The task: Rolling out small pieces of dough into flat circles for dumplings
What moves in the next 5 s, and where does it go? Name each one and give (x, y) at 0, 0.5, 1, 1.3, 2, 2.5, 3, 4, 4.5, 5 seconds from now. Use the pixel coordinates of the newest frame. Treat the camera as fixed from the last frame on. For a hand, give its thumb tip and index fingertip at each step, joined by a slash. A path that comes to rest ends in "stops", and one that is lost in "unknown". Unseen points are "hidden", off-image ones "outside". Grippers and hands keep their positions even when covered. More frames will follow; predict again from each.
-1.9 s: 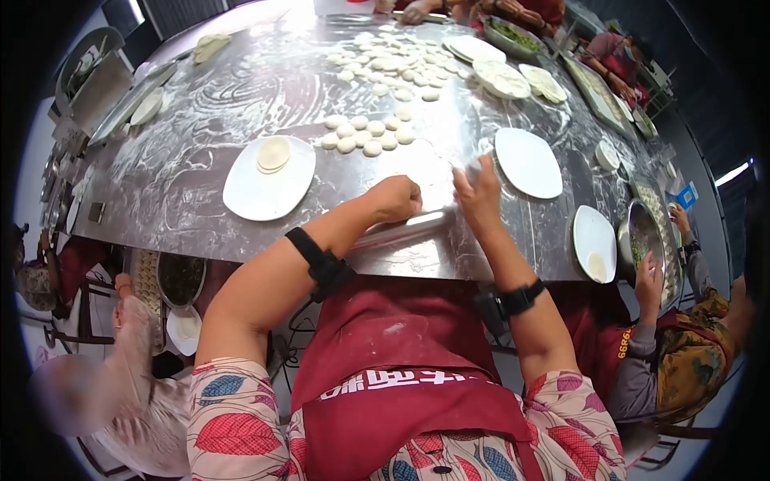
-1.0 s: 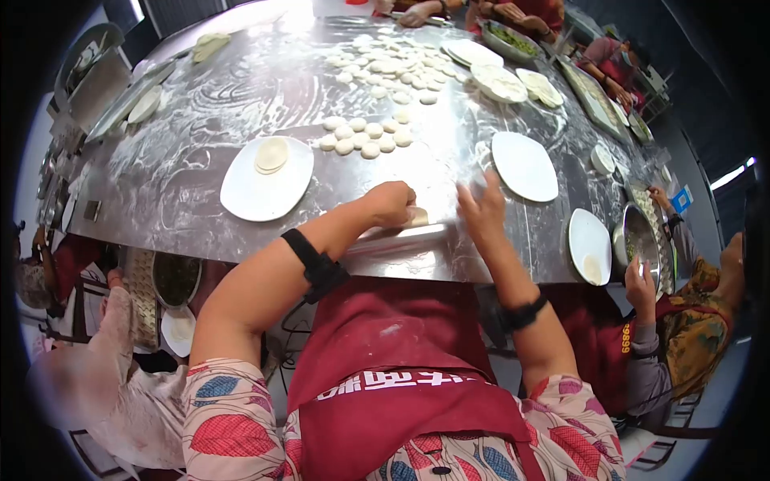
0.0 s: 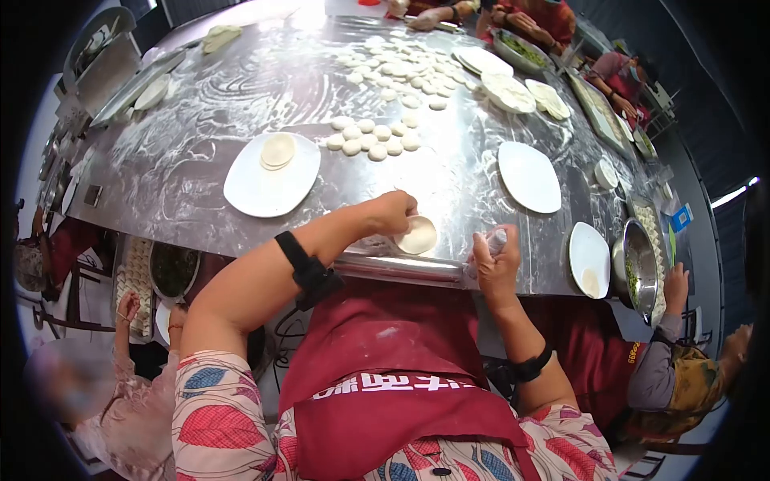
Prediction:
metal rolling pin with handle: (407, 267) (406, 264) (405, 262) (406, 246) (390, 263) (396, 260) (397, 263) (410, 261) (408, 239) (402, 236)
round dough wrapper: (415, 234) (415, 230) (415, 232) (417, 226) (374, 205) (275, 144) stops
small dough piece: hidden hidden hidden hidden hidden hidden (385, 203) (416, 242) (417, 236) (418, 231)
left hand: (408, 223)/(411, 221) (408, 216)/(409, 215) (411, 222)/(409, 220) (415, 217)/(415, 216) (372, 195)/(372, 192) (361, 135)/(351, 118) (371, 200)/(374, 176) (410, 231)/(408, 232) (414, 219)/(411, 217) (413, 218)/(410, 216)
right hand: (477, 229)/(491, 225) (477, 223)/(491, 220) (476, 225)/(490, 221) (470, 200)/(484, 198) (475, 229)/(489, 228) (476, 226)/(490, 226) (478, 228)/(490, 227) (477, 220)/(488, 214) (464, 188)/(478, 185) (462, 183)/(477, 180)

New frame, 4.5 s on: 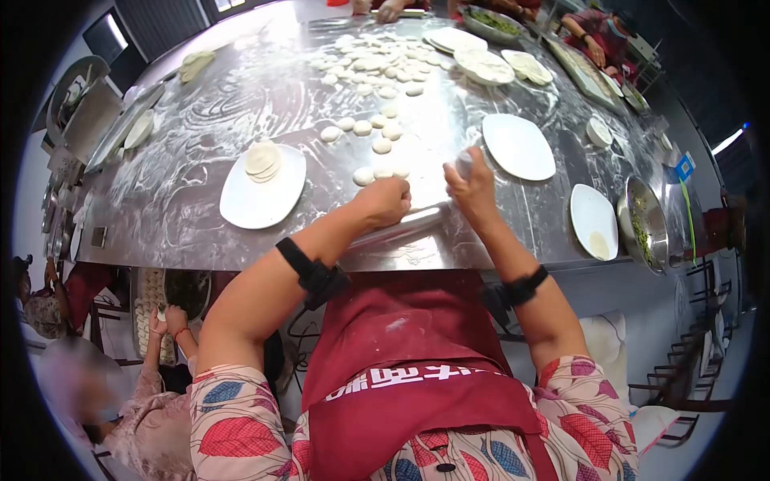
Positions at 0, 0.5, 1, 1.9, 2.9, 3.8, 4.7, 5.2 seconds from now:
metal rolling pin with handle: (399, 226) (393, 224) (398, 232) (399, 236) (401, 252) (400, 242) (392, 253) (388, 253)
round dough wrapper: (261, 158) (261, 158) (261, 158) (261, 158) (261, 158) (261, 158) (265, 155) (280, 196)
small dough piece: (410, 222) (411, 217) (411, 211) (413, 215) (409, 220) (417, 212) (292, 206) (292, 206)
left hand: (404, 206)/(401, 205) (403, 205)/(400, 203) (405, 207)/(400, 206) (404, 208)/(402, 206) (405, 205)/(402, 205) (410, 218)/(403, 210) (265, 140)/(261, 138) (273, 178)/(262, 187)
right hand: (447, 167)/(461, 162) (444, 162)/(459, 157) (452, 176)/(467, 171) (456, 185)/(471, 179) (463, 207)/(479, 204) (462, 190)/(471, 181) (469, 208)/(479, 209) (465, 207)/(475, 208)

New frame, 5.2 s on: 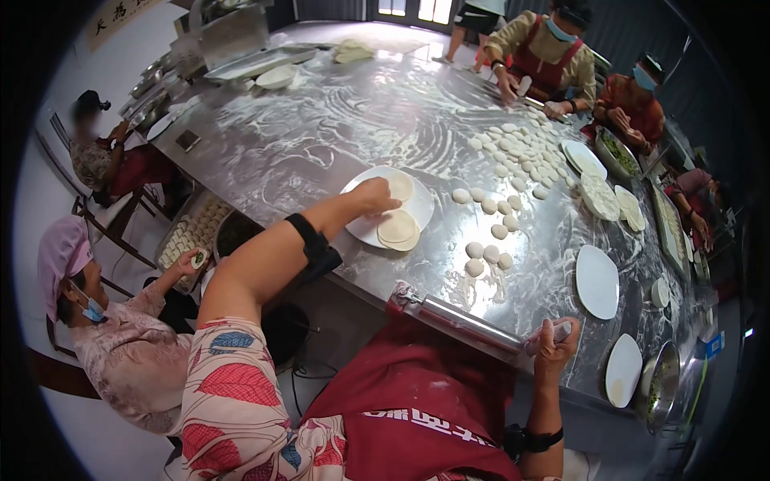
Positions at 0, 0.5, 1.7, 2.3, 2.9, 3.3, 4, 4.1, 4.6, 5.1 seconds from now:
metal rolling pin with handle: (469, 327) (469, 326) (467, 324) (473, 328) (491, 316) (493, 314) (490, 306) (487, 311) (483, 327) (484, 321)
round dough wrapper: (396, 225) (400, 226) (388, 201) (372, 188) stops
small dough piece: (474, 267) (474, 267) (474, 267) (476, 270) hidden hidden hidden (502, 301) (498, 306) (497, 306)
left hand: (401, 207)/(384, 208) (393, 232)/(380, 215) (378, 183)/(380, 190) (477, 267)/(466, 252) (498, 301)/(499, 297) (500, 299)/(499, 297) (500, 295)/(497, 293) (497, 293)/(494, 290) (493, 298)/(491, 292) (496, 300)/(491, 297)
right hand: (548, 320)/(555, 324) (549, 319)/(557, 323) (547, 322)/(557, 324) (546, 324)/(556, 327) (551, 295)/(560, 299) (550, 290)/(559, 289) (549, 278)/(559, 278) (549, 295)/(559, 293) (548, 309)/(559, 308) (548, 300)/(559, 303)

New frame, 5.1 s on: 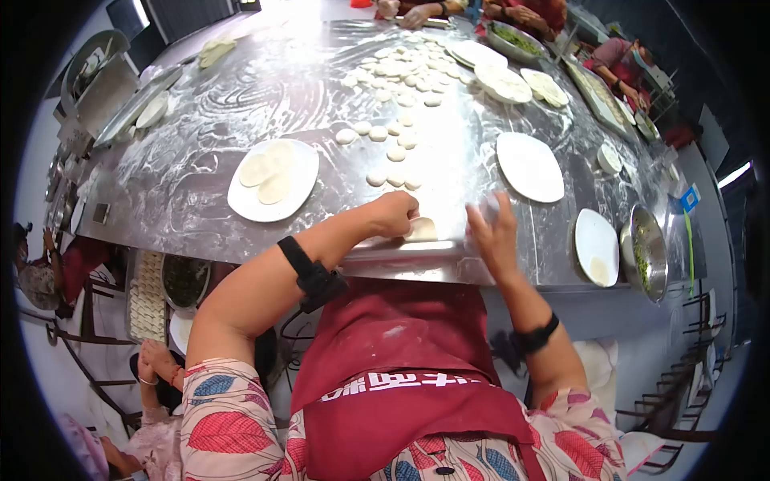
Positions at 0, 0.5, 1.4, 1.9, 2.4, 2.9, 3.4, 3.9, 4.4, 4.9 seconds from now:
metal rolling pin with handle: (407, 250) (407, 240) (408, 248) (405, 242) (404, 238) (392, 262) (393, 260) (404, 260) (413, 241) (408, 244)
small dough piece: (420, 230) (422, 222) (421, 226) (419, 222) (418, 218) (379, 199) (299, 171) stops
small dough piece: (375, 178) (375, 178) (375, 178) (375, 178) (375, 178) (375, 178) (375, 178) (408, 229) hidden hidden
left hand: (415, 224)/(409, 222) (419, 219)/(414, 215) (416, 217)/(413, 215) (417, 214)/(414, 212) (419, 215)/(412, 214) (379, 188)/(382, 188) (357, 166)/(350, 159) (414, 221)/(411, 210) (424, 222)/(423, 218) (418, 219)/(416, 217)
right hand: (467, 203)/(482, 202) (465, 190)/(480, 188) (468, 202)/(482, 199) (463, 190)/(477, 187) (460, 185)/(473, 180) (474, 223)/(486, 225) (474, 226)/(487, 226) (472, 219)/(486, 219) (464, 189)/(477, 186) (466, 199)/(482, 196)

